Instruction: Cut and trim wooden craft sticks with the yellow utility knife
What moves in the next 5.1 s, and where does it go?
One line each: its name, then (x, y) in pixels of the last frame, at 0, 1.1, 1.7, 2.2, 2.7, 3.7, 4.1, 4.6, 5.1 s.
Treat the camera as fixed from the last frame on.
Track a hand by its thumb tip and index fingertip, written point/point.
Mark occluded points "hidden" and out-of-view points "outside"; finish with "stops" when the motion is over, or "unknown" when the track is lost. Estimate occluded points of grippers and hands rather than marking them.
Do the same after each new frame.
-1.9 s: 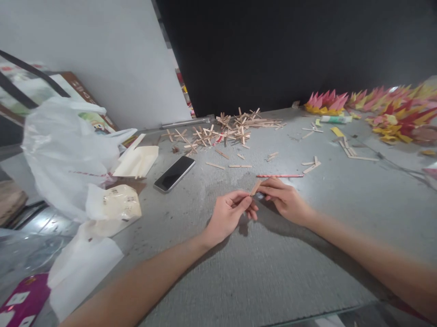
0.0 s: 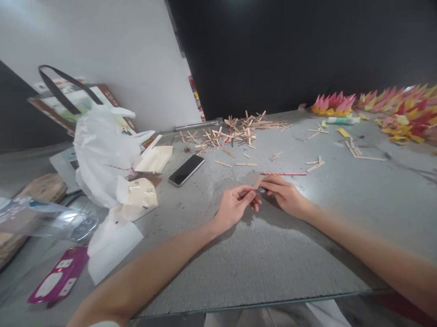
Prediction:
left hand: (257, 192)/(258, 195) (258, 191)/(259, 195) (258, 191)/(260, 194) (259, 192)/(260, 196) (259, 192)/(260, 196) (259, 193)/(261, 195) (259, 192)/(260, 195) (258, 192)/(260, 198) (260, 192)/(261, 205)

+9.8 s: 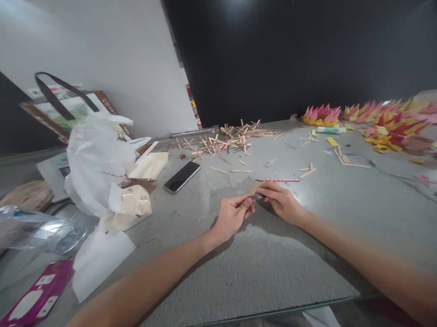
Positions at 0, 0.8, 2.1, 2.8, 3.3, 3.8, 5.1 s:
yellow and black utility knife: (265, 198) (265, 199) (265, 199) (269, 191) (273, 186) (277, 225) (278, 234)
wooden craft stick: (255, 188) (257, 189) (257, 190) (250, 185) (242, 182) (250, 183) (256, 187)
left hand: (254, 197)/(253, 214) (255, 197)/(255, 213) (255, 197)/(257, 211) (250, 193)/(249, 196) (243, 189)/(241, 192) (252, 194)/(249, 196) (253, 198)/(252, 199)
right hand: (266, 195)/(252, 194) (267, 196)/(252, 195) (267, 195)/(253, 194) (269, 190)/(259, 188) (271, 186)/(266, 191) (258, 200)/(266, 214) (258, 204)/(263, 217)

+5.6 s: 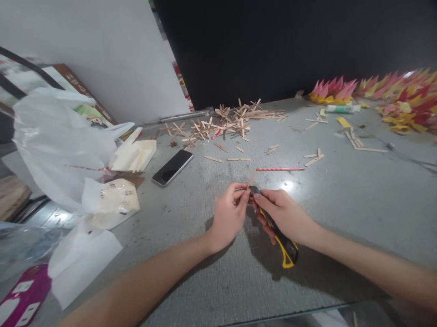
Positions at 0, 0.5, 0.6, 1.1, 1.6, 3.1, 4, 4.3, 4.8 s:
yellow and black utility knife: (275, 232) (277, 231) (278, 230) (282, 230) (288, 221) (271, 195) (261, 196) (259, 195) (272, 189)
left hand: (251, 191)/(248, 192) (251, 190)/(248, 191) (251, 190)/(248, 191) (251, 191)/(248, 192) (254, 192)/(251, 194) stops
right hand: (253, 196)/(258, 209) (254, 196)/(260, 210) (254, 197)/(261, 212) (254, 197)/(262, 212) (261, 199)/(268, 211) (258, 191)/(250, 189) (256, 194)/(252, 190) (255, 194)/(253, 190) (260, 184)/(258, 184)

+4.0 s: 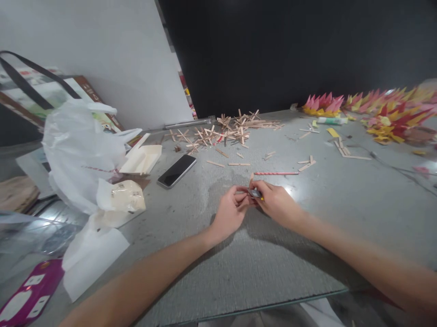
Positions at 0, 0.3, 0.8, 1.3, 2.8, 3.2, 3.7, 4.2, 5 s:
yellow and black utility knife: (259, 196) (258, 196) (270, 189) (269, 196) (267, 186) (276, 189) stops
wooden craft stick: (251, 182) (250, 182) (250, 183) (251, 183) (231, 167) (227, 161) (235, 165) (238, 168) (242, 178)
pale wooden craft stick: (239, 164) (239, 164) (239, 164) (239, 164) (239, 164) (239, 164) (233, 164) (234, 159) (236, 148)
left hand: (256, 197)/(250, 195) (256, 197)/(250, 194) (255, 194)/(249, 191) (255, 195)/(251, 192) (235, 175)/(231, 177) (233, 170)/(227, 173) (236, 173)/(232, 177) (234, 176)/(235, 177) (232, 177)/(234, 177)
right hand: (255, 195)/(252, 192) (254, 195)/(252, 192) (258, 186)/(257, 186) (257, 192)/(252, 190) (257, 188)/(259, 184) (244, 162)/(247, 163) (242, 163)/(243, 164) (243, 157)/(243, 159) (244, 152)/(243, 153)

